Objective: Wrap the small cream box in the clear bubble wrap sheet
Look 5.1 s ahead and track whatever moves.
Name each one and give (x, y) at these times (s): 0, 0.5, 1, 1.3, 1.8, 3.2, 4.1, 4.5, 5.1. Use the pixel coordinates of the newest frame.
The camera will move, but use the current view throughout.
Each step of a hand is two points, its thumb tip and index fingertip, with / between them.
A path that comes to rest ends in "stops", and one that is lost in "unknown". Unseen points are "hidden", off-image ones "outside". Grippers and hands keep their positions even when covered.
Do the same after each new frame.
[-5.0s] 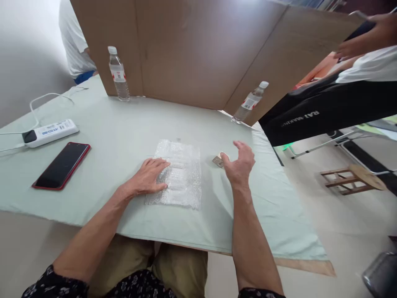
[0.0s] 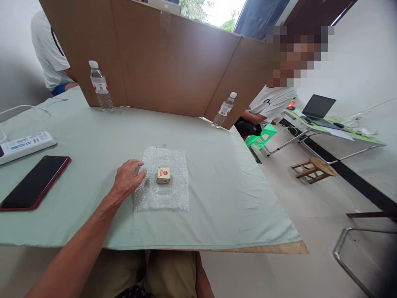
clear bubble wrap sheet: (163, 179) (163, 179) (163, 179) (163, 179) (163, 179) (164, 169) (163, 170) stops
left hand: (143, 170)/(144, 165) (143, 170)/(143, 164) (150, 177)/(154, 167) (150, 185)/(157, 171) (150, 204)/(158, 190) (162, 176)/(159, 179) (160, 178)/(155, 180) stops

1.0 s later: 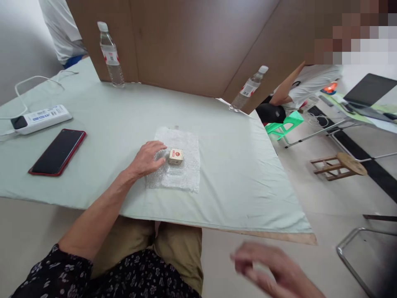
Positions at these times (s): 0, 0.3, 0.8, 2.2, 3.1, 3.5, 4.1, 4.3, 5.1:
clear bubble wrap sheet: (175, 159) (175, 159) (175, 159) (178, 151) (176, 151) stops
left hand: (163, 158)/(167, 149) (162, 166)/(170, 153) (163, 183)/(171, 171) (175, 157)/(172, 160) (173, 159)/(168, 161) (171, 159)/(167, 161) (171, 158)/(167, 161) (167, 159)/(166, 154) (163, 159)/(153, 160)
right hand: (238, 247)/(228, 245) (186, 167)/(184, 149) (180, 164)/(177, 147) (185, 160)/(190, 162) (184, 163)/(183, 159) (186, 157)/(186, 156) (175, 169)/(171, 163) stops

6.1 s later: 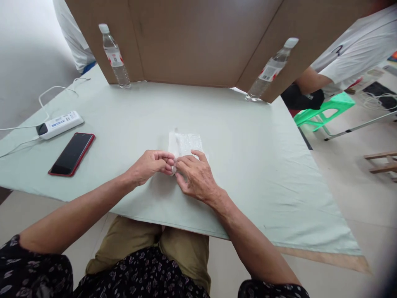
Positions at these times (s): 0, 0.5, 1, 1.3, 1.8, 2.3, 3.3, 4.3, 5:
left hand: (169, 164)/(175, 159) (175, 164)/(181, 163) (178, 166)/(183, 162) (179, 165)/(183, 164) (178, 166)/(183, 159) (180, 163)/(171, 164) (180, 167)/(180, 160) (179, 167)/(184, 160) (178, 164)/(173, 152)
right hand: (178, 174)/(173, 170) (206, 166)/(212, 158) (193, 161)/(204, 148) (187, 159)/(196, 144) (186, 166)/(182, 149) (184, 172)/(179, 150) (189, 152)/(186, 139) (184, 142)/(189, 137) (179, 150)/(179, 151)

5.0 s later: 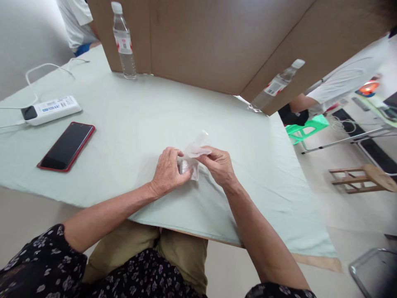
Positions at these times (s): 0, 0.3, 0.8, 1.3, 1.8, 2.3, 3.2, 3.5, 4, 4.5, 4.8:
small cream box: (187, 169) (187, 173) (190, 173) (191, 170) (188, 163) (189, 167) (190, 178) (190, 177) (190, 177) (188, 173) (188, 172)
clear bubble wrap sheet: (193, 160) (192, 174) (192, 174) (192, 167) (189, 160) (190, 165) (191, 174) (190, 175) (190, 175) (189, 171) (188, 170)
left hand: (188, 168)/(184, 155) (188, 171)/(190, 161) (185, 176)/(193, 163) (192, 171)/(193, 163) (192, 162)/(193, 156) (194, 167)/(192, 161) (193, 178)/(192, 173) (192, 175)/(191, 172) (191, 175)/(191, 171) (192, 165)/(190, 168) (188, 164)/(190, 164)
right hand: (195, 155)/(193, 155) (197, 173)/(190, 171) (195, 175)/(188, 168) (195, 161)/(191, 160) (190, 169)/(191, 152) (190, 170)/(191, 158) (196, 162)/(193, 165) (193, 163)/(192, 168) (195, 162)/(192, 166) stops

